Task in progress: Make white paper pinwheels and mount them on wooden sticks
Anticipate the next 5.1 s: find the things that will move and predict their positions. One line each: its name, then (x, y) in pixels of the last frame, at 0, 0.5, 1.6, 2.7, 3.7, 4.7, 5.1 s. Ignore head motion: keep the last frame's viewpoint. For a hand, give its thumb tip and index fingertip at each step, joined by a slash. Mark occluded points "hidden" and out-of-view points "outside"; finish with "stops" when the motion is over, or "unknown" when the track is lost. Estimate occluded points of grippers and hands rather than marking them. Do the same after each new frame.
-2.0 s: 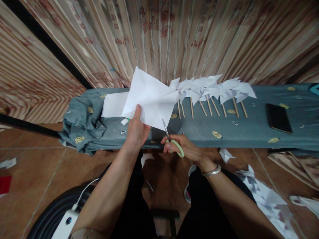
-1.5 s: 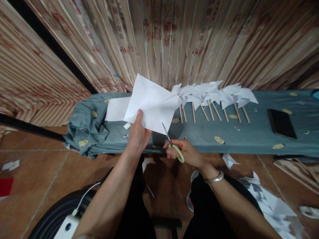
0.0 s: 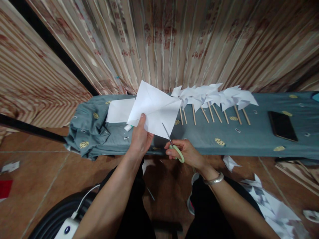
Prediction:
white paper square with diagonal slits: (155, 110) (157, 112) (160, 113) (162, 114) (159, 115) (160, 127) (163, 127)
scissors with light green handles: (172, 145) (172, 144) (173, 142) (173, 142) (176, 146) (211, 130) (211, 130)
left hand: (144, 114)/(145, 107) (147, 115)/(147, 108) (149, 117)/(149, 110) (151, 118)/(151, 111) (149, 117)/(148, 111) (153, 127)/(153, 121) (156, 126)/(158, 122)
right hand: (163, 152)/(166, 153) (164, 151)/(165, 150) (165, 151)/(166, 149) (164, 148)/(167, 149) (169, 158)/(171, 152) (213, 135)/(218, 132) (214, 133)/(215, 131)

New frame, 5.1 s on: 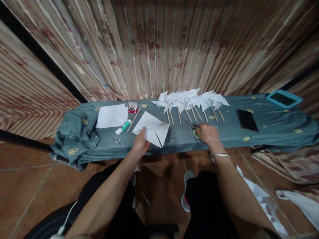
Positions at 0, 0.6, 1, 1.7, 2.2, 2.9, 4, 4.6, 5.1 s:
green and white glue stick: (125, 125) (125, 125) (125, 125) (124, 126) (130, 127) (144, 129) (154, 110) (146, 114) (145, 115)
white glue stick cap: (119, 131) (119, 131) (119, 131) (118, 132) (129, 136) (149, 141) (120, 129) stops
left hand: (146, 128)/(147, 125) (152, 127)/(150, 125) (143, 134)/(138, 131) (133, 130)/(126, 125) unknown
right hand: (196, 130)/(198, 129) (170, 133)/(163, 126) (167, 133)/(163, 128) (165, 130)/(164, 124) (167, 128)/(167, 121) (156, 133)/(156, 134) (162, 117)/(163, 118) (154, 124)/(156, 124) (153, 125)/(156, 125)

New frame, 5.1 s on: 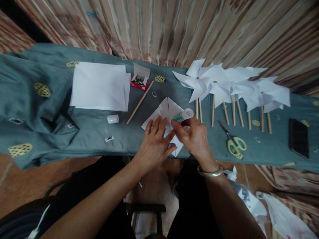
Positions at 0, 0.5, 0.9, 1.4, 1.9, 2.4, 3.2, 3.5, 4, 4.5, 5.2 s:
green and white glue stick: (180, 116) (178, 118) (178, 120) (180, 120) (181, 118) (179, 117) (179, 121) (180, 119) (200, 113) (205, 121) (204, 139)
white glue stick cap: (113, 119) (113, 119) (113, 119) (113, 119) (113, 119) (113, 119) (113, 119) (113, 119) (113, 119) (113, 120) (148, 128)
left hand: (176, 148)/(175, 132) (176, 148)/(175, 132) (176, 148)/(174, 133) (175, 147)/(175, 132) (176, 148)/(175, 132) (175, 148)/(175, 132) (176, 148)/(175, 133) (176, 148)/(175, 132) (175, 148)/(177, 132) (122, 122)/(122, 104) (155, 139)/(149, 122)
right hand: (173, 122)/(178, 121) (171, 123)/(175, 122) (171, 126)/(175, 124) (174, 126)/(177, 123) (174, 123)/(178, 121) (172, 123)/(176, 121) (172, 126)/(176, 124) (174, 125)/(177, 122) (196, 112)/(194, 111) (213, 118)/(206, 122) (206, 147)/(201, 136)

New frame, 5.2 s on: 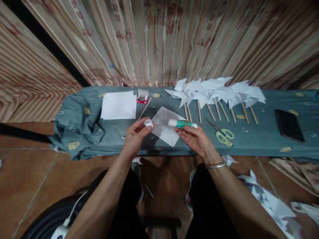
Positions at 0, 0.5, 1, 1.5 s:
green and white glue stick: (183, 124) (181, 126) (179, 130) (178, 132)
white glue stick cap: (149, 123) (159, 126) (161, 128) (162, 130)
left hand: (152, 126)/(148, 119) (163, 132)/(161, 122) (165, 134)/(163, 124) (165, 136)/(163, 127)
right hand: (183, 128)/(182, 123) (182, 130)/(183, 125) (177, 134)/(179, 126) (176, 137)/(177, 129)

